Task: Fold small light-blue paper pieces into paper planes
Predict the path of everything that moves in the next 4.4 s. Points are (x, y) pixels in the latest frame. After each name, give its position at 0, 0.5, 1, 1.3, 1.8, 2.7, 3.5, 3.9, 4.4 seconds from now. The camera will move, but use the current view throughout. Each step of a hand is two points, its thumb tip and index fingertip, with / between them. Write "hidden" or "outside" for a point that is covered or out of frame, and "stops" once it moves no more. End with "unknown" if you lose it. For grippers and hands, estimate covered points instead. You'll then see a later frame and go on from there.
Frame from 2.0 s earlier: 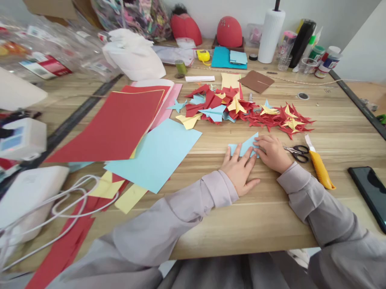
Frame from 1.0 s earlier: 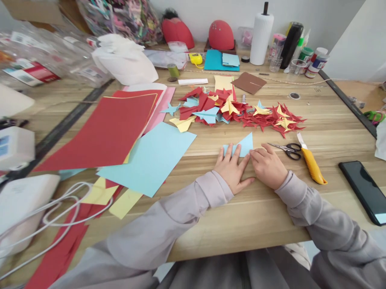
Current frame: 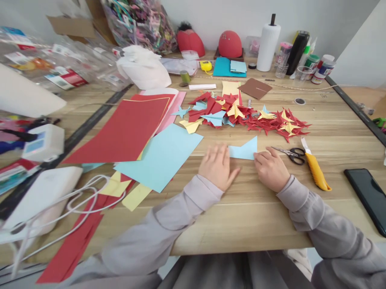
small light-blue folded paper: (244, 150) (246, 150) (248, 148) (248, 149) (245, 146) (242, 142) (243, 142) (243, 142) (249, 152)
left hand: (241, 169)/(230, 150) (245, 167)/(245, 158) (244, 164)/(245, 158) (242, 157)/(243, 150) (233, 149)/(241, 144) (232, 147)/(235, 146) (233, 147)/(236, 137) stops
right hand: (257, 164)/(255, 166) (250, 167)/(245, 162) (250, 167)/(248, 168) (247, 167)/(245, 166) (243, 163)/(243, 159) (239, 149)/(237, 143) (240, 149)/(237, 141) (242, 150)/(240, 147) (249, 171)/(244, 169)

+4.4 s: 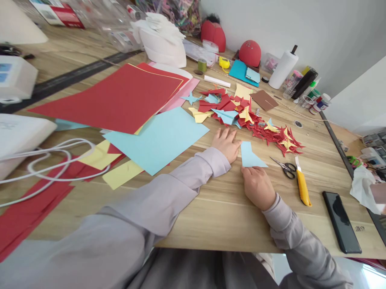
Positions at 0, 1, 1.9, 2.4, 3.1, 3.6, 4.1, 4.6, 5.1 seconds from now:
small light-blue folded paper: (250, 157) (247, 158) (243, 152) stops
yellow utility knife: (302, 184) (302, 184) (271, 165) (269, 163) (269, 162) (271, 163) (271, 165) (270, 165) (268, 167)
left hand: (238, 149)/(242, 141) (242, 162)/(244, 152) (240, 155)/(238, 152) (239, 151)/(237, 151) (241, 150)/(250, 145) (239, 154)/(248, 150) stops
right hand: (247, 175)/(241, 172) (280, 165)/(278, 157) (267, 157)/(265, 152) (263, 164)/(261, 157) (263, 162)/(257, 156) (266, 164)/(260, 159) (267, 168)/(260, 162) (266, 168)/(258, 161) (264, 169)/(257, 163)

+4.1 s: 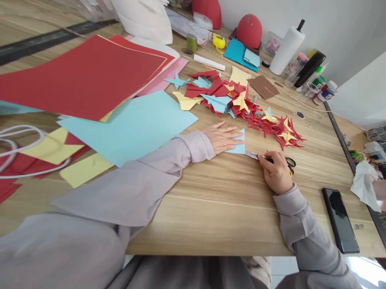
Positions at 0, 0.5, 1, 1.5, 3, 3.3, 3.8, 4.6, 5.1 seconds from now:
yellow utility knife: (268, 160) (268, 160) (265, 162) (264, 160) (263, 157) (265, 156) (263, 155) stops
right hand: (264, 163)/(256, 156) (262, 163)/(254, 155) (260, 164)/(253, 157) (258, 162)/(252, 154) (257, 161)/(250, 153) (258, 158)/(252, 152) (256, 158)/(250, 151) (255, 158)/(247, 152) (255, 158)/(247, 152)

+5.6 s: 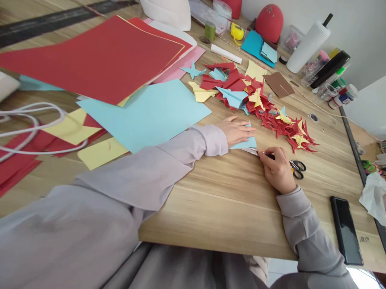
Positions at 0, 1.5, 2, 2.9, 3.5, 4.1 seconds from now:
yellow utility knife: (270, 157) (260, 156) (259, 155) (258, 154) (276, 160) (304, 178)
right hand: (264, 159)/(256, 152) (253, 158)/(245, 151) (254, 157)/(245, 151) (252, 157)/(243, 151) (271, 162)/(264, 153) (299, 170)/(299, 163)

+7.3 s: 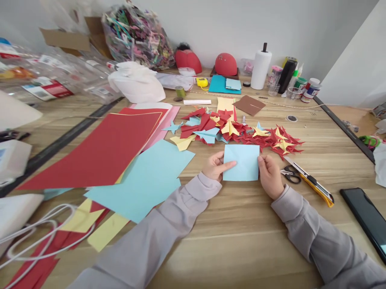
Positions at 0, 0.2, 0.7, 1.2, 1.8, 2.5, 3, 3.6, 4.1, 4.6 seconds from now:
small light-blue folded paper: (241, 162) (241, 164) (242, 163) (243, 163) (238, 165) (239, 163) (239, 171) stops
left hand: (238, 163)/(235, 155) (237, 162)/(235, 158) (230, 154)/(231, 155) (225, 167)/(237, 167) (223, 172)/(229, 172) (226, 167)/(228, 168) (233, 179)/(236, 170) (247, 196)/(244, 175) stops
right hand: (259, 157)/(257, 164) (252, 162)/(253, 159) (255, 160)/(260, 151) (261, 157)/(262, 149) (254, 172)/(246, 172) (252, 169)/(252, 161) (250, 168)/(254, 166) (252, 169)/(254, 159) (252, 169)/(254, 161) (252, 169)/(253, 163)

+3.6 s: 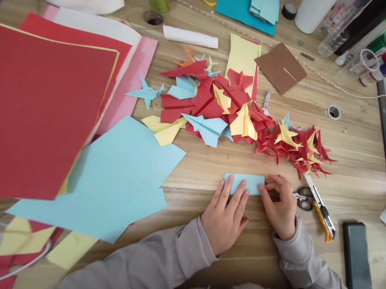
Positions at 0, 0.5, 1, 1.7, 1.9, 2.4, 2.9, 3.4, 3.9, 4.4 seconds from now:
right hand: (261, 187)/(268, 178) (261, 187)/(266, 180) (261, 187)/(265, 182) (261, 187)/(258, 184) (262, 187)/(258, 183) (260, 187)/(259, 186) (259, 189)/(258, 184) (255, 194)/(253, 186) stops

